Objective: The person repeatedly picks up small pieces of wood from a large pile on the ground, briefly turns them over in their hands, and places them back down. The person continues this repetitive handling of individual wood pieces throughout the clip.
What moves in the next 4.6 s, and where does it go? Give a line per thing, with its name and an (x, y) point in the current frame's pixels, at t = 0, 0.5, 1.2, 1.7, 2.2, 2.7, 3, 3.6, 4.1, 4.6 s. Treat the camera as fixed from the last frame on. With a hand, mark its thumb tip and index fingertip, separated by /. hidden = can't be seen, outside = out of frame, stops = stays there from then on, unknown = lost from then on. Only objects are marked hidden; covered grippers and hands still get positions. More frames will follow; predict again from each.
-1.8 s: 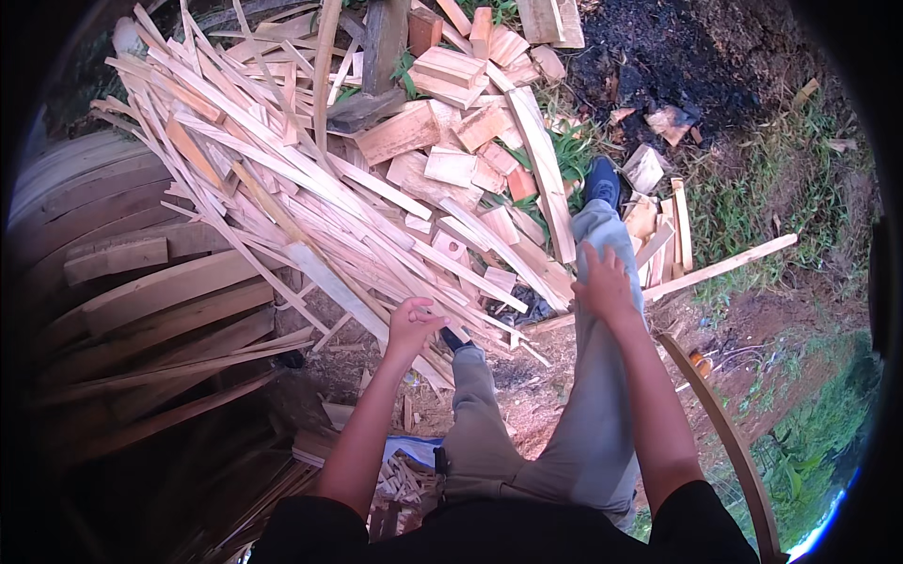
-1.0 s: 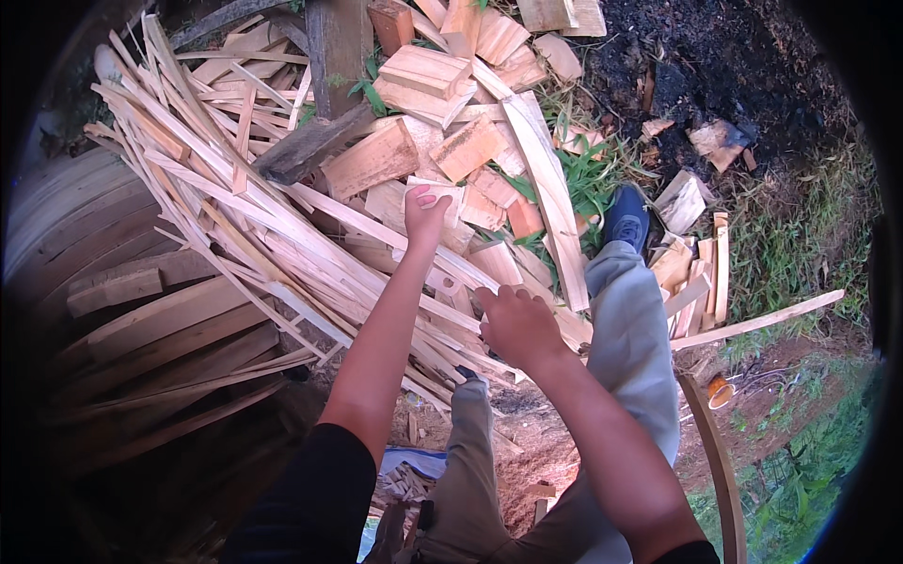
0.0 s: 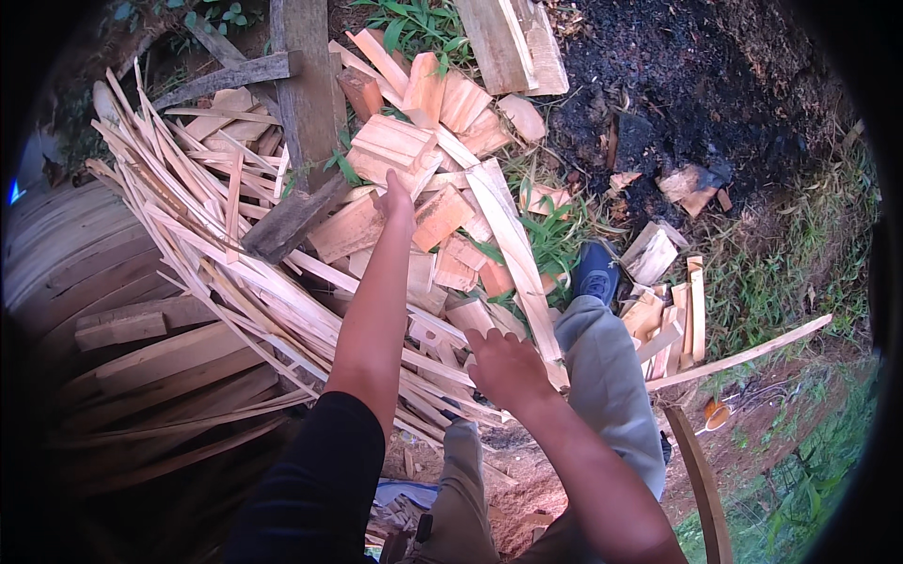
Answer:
wide wooden board with a knot: (392, 168) (400, 175) (405, 249) (412, 255) (419, 268) (455, 285) (451, 301) (447, 310) (411, 358) (411, 382)
thick weathered wooden plank: (495, 42) (495, 42) (495, 42) (495, 42) (495, 42) (489, 34) (476, 43) (410, 318) (364, 434) (338, 460)
left hand: (391, 168)/(388, 193) (405, 177)/(397, 193) (404, 278)/(397, 277) (416, 282)/(404, 270) (420, 301)/(409, 286) (461, 319)/(449, 308) (454, 336)/(444, 322) (431, 352)/(430, 320) (411, 399)/(417, 370) (399, 421)/(411, 395)
right hand: (476, 367)/(476, 339) (472, 369)/(468, 347) (453, 389)/(454, 365) (461, 390)/(463, 370) (476, 258)/(474, 242) (503, 79)/(546, 60) (502, 86)/(542, 73) (514, 328)/(520, 299) (478, 434)/(495, 384) (415, 439)/(472, 374)

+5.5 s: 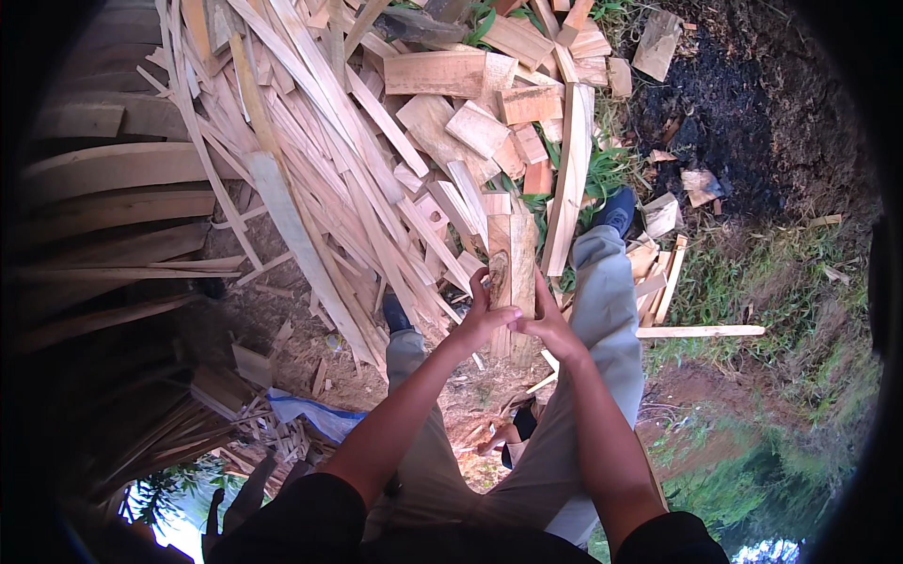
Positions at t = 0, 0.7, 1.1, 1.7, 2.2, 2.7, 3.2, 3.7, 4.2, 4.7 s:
wide wooden board with a knot: (498, 275) (415, 299) (418, 303) (407, 316) (415, 310) (419, 313) (421, 309) (418, 303) (431, 293) (438, 258)
thick weathered wooden plank: (523, 271) (577, 128) (632, 110) stops
flat tapered pale plank: (440, 137) (440, 137) (440, 137) (495, 151) (587, 163) (628, 88) (592, 93) stops
reddish rectangular wooden block: (435, 73) (435, 73) (435, 73) (435, 73) (435, 73) (435, 73) (435, 73) (434, 75) (430, 133) (489, 260)
left hand: (517, 309)/(488, 270) (420, 315)/(422, 306) (419, 315)/(428, 313) (408, 331)/(419, 328) (421, 327)/(430, 325) (417, 331)/(420, 324) (425, 325)/(418, 312) (423, 317)/(411, 305) (434, 313)/(414, 306) (436, 283)/(454, 276)
right hand: (512, 324)/(532, 264) (565, 155)/(613, 142) (510, 170)/(522, 172) (550, 147)/(563, 148) (649, 185)/(659, 192) (660, 133)/(652, 131) (550, 154)/(567, 139) (439, 93)/(420, 49) (459, 148)/(417, 106) (477, 274)/(504, 249)

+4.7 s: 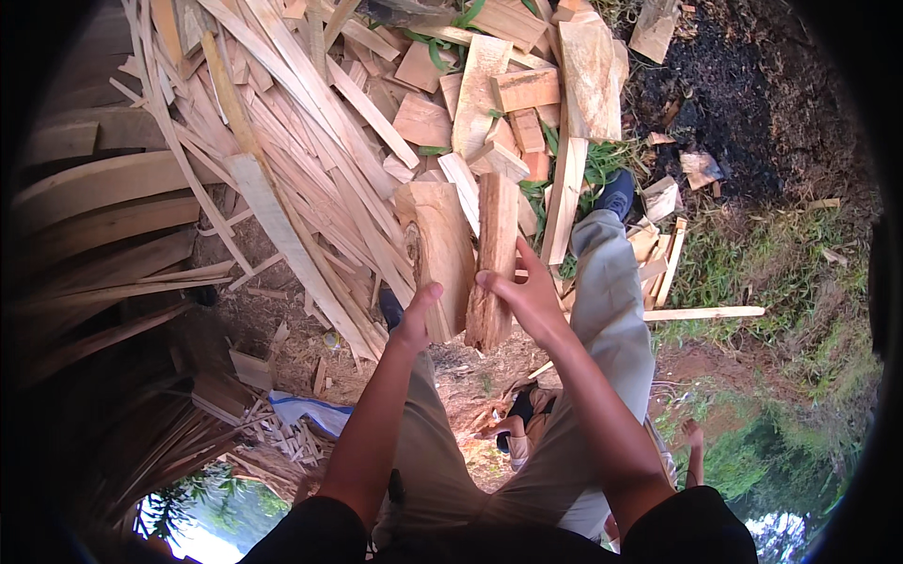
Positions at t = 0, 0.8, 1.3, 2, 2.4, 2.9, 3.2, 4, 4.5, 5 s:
wide wooden board with a knot: (437, 257) (455, 250) (446, 241) (445, 232) (455, 232) (440, 183) (424, 130) stops
flat tapered pale plank: (588, 78) (588, 78) (588, 78) (588, 78) (588, 78) (588, 78) (588, 78) (588, 78) (589, 74) (573, 111)
reddish rectangular wooden block: (494, 259) (483, 256) (483, 249) (490, 243) (513, 248) (569, 199) (569, 185) stops
left hand: (437, 284)/(454, 274) (476, 281)/(452, 252) (462, 282)/(454, 262) (441, 238)/(445, 236) (444, 241)/(455, 234) (424, 200)/(440, 184) (412, 165)/(420, 146) (467, 110)/(454, 98) (609, 128)/(548, 90) (559, 169)/(520, 107)
right hand: (482, 275)/(508, 245) (478, 263)/(488, 243) (479, 257)/(493, 235) (485, 237)/(507, 252) (519, 229)/(533, 256) (548, 216)/(587, 234) (538, 228)/(550, 229) (555, 222)/(559, 217) (591, 215)/(588, 207) (579, 214)/(576, 208)

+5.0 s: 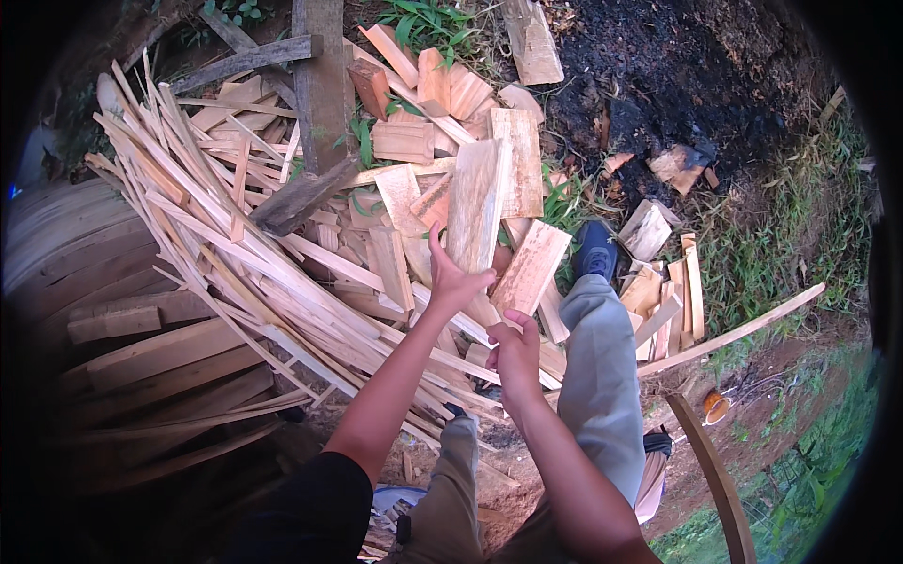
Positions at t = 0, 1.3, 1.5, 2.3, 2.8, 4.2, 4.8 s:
flat tapered pale plank: (477, 207) (470, 269) stops
small orange wooden wedge: (433, 80) (433, 80) (424, 77) (458, 79) (527, 287) (439, 325) (431, 323)
short grey-white wood chunk: (646, 230) (646, 230) (640, 233) (671, 218) (551, 290) (469, 340) (466, 329)
left hand: (492, 270)/(437, 226) (471, 106)/(475, 84) (468, 100)/(467, 81) (446, 74)/(423, 51) (504, 328)/(487, 285) (448, 347)/(439, 289) (444, 356)/(436, 295)
right hand: (493, 329)/(505, 314) (667, 243)/(676, 240) (634, 228)/(671, 232) (653, 219)/(708, 213) (560, 293)/(584, 290) (465, 380)/(487, 283) (459, 383)/(494, 276)

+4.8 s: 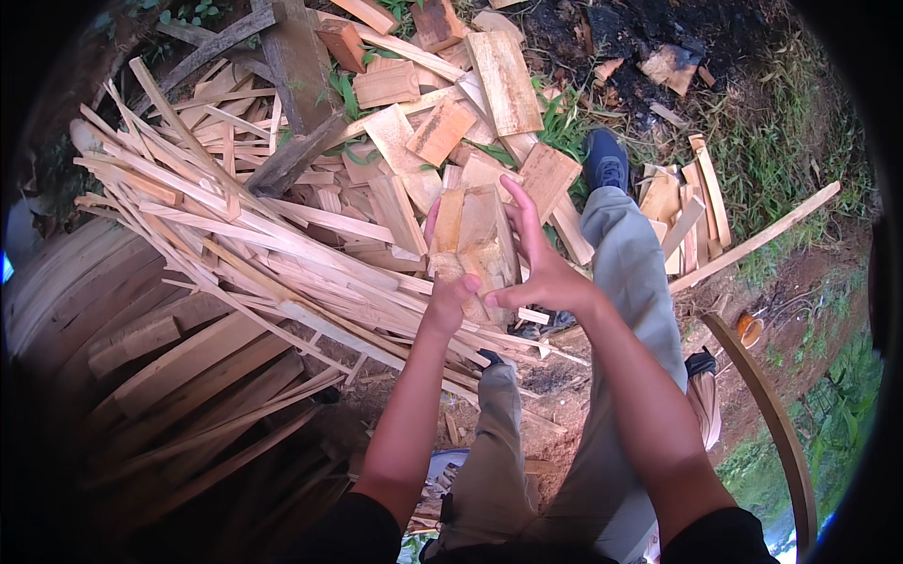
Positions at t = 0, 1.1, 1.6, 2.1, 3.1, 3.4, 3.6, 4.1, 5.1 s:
small orange wooden wedge: (447, 240) (435, 281) (460, 281) (463, 299) (443, 324) (459, 307) (443, 318) (457, 330) hidden
short grey-white wood chunk: (487, 243) (465, 278) (491, 287) (492, 296) (464, 284) (526, 241) (563, 158) (558, 90) (558, 90)
left hand: (467, 273)/(448, 217) (437, 261)/(461, 259) (460, 252)/(498, 265) (459, 267)/(498, 278) (419, 280)/(471, 268) (432, 290)/(471, 291) (424, 301)/(451, 302) (463, 313)/(442, 313) (478, 330)/(454, 322)
right hand: (488, 299)/(506, 179) (482, 330)/(463, 232) (483, 309)/(482, 219) (487, 319)/(482, 229) (491, 335)/(469, 233) (514, 266)/(556, 207) (551, 176)/(600, 175) (547, 203)/(547, 190) (234, 475)/(190, 346)

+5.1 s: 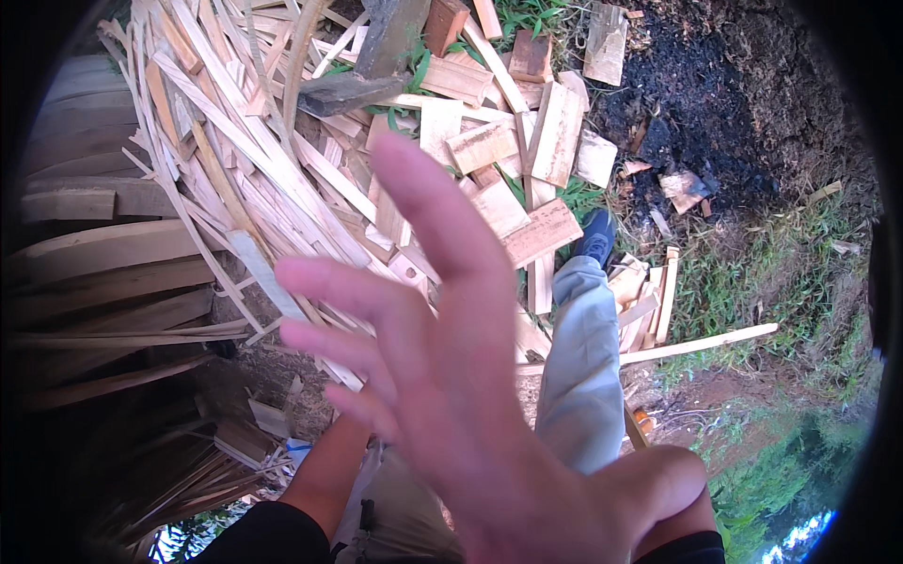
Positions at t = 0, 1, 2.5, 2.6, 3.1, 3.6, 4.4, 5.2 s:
ridged pinkish wooden block: (456, 80) (456, 80) (442, 83) (479, 77) (584, 137) (580, 142) (451, 305) (417, 321)
small orange wooden wedge: hidden (461, 330) (465, 327) (463, 328) (387, 373) (418, 365) (425, 315) (394, 330)
left hand: (419, 342)/(390, 327) (475, 318)/(447, 309) (470, 313)/(445, 316) (472, 314)/(444, 312) (397, 362)/(371, 356) (428, 354)/(400, 347) (428, 305)/(454, 293) (398, 321)/(417, 312)
right hand: (250, 436)/(250, 210) (536, 148)/(598, 111) (473, 107)/(471, 63) (514, 97)/(513, 57) (607, 171)/(623, 133) (583, 175)/(607, 124) (440, 329)/(468, 303) (409, 347)/(429, 312)

